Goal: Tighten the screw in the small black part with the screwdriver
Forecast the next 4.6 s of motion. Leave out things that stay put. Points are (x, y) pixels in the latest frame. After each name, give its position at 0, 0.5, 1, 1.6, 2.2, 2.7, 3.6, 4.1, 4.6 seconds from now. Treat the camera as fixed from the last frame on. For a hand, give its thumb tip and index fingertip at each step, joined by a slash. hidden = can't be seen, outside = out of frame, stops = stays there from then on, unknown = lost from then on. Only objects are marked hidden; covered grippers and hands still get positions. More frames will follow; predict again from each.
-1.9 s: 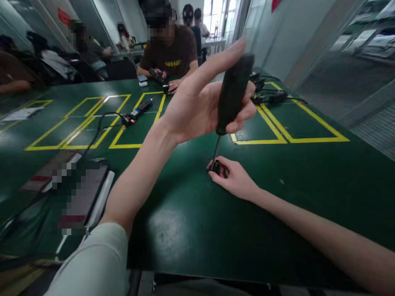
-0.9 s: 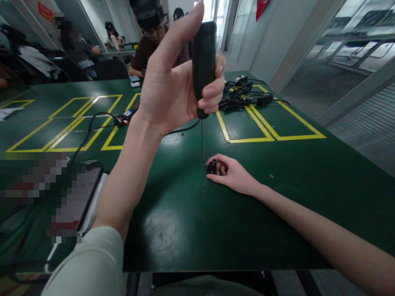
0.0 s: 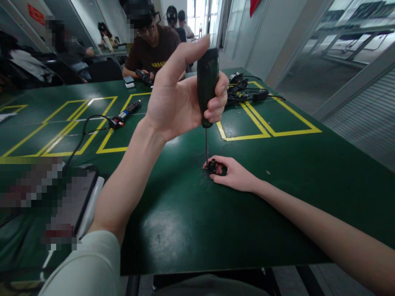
screwdriver with dark green handle: (207, 100) (212, 103) (214, 106) (212, 105) (216, 104) (215, 102) (204, 107) (229, 104) (224, 105)
left hand: (203, 17)/(215, 82) (210, 24)/(218, 91) (212, 16)/(229, 91) (231, 48)/(226, 89) (200, 28)/(243, 82) (201, 22)/(238, 80) (226, 48)/(244, 75) (235, 48)/(246, 83) unknown

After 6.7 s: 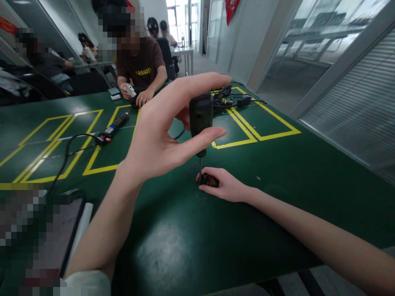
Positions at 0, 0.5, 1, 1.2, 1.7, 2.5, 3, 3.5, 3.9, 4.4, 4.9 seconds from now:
screwdriver with dark green handle: (201, 130) (205, 130) (204, 129) (207, 129) (209, 132) (210, 127) (209, 124) (205, 124) (204, 127) (205, 129) (201, 129)
left hand: (219, 134)/(229, 88) (226, 136)/(232, 85) (227, 140)/(230, 85) (219, 141)/(251, 78) (226, 147)/(240, 95) (215, 134)/(241, 79) (220, 137)/(239, 76) (228, 126)/(236, 89) (225, 130)/(253, 91) (224, 132)/(240, 87) (225, 136)/(230, 91)

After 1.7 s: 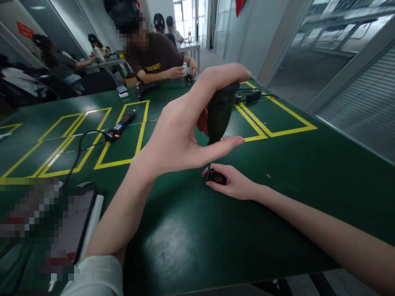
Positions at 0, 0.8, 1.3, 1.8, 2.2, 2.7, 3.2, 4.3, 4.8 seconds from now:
screwdriver with dark green handle: (218, 125) (219, 119) (218, 116) (214, 116) (213, 118) (213, 121) (209, 122) (210, 124) (212, 126)
left hand: (235, 141)/(253, 84) (225, 127)/(254, 67) (229, 130)/(252, 63) (239, 117)/(249, 78) (236, 121)/(268, 78) (234, 123)/(252, 75) (235, 129)/(241, 81) (241, 129)/(262, 83) (247, 128)/(257, 95)

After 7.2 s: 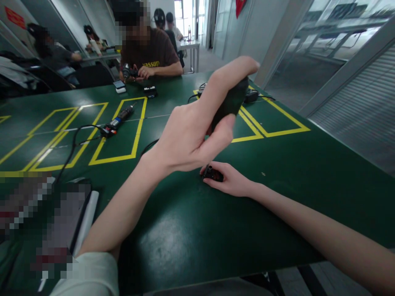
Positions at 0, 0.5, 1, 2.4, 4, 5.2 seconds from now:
screwdriver with dark green handle: (225, 113) (228, 117) (226, 116) (218, 109) hidden (214, 119)
left hand: (244, 122)/(276, 70) (247, 128)/(266, 79) (246, 123)/(255, 84) (234, 102)/(228, 78) unknown

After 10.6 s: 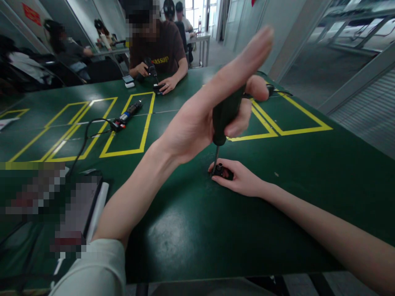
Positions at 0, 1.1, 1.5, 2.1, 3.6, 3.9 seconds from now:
screwdriver with dark green handle: (225, 112) (229, 108) (229, 109) (217, 109) (216, 114) (227, 106)
left hand: (244, 40)/(272, 96) (228, 29)/(263, 101) (242, 30)/(265, 96) (223, 23)/(246, 113) (239, 37)/(255, 101) (212, 42)/(245, 107)

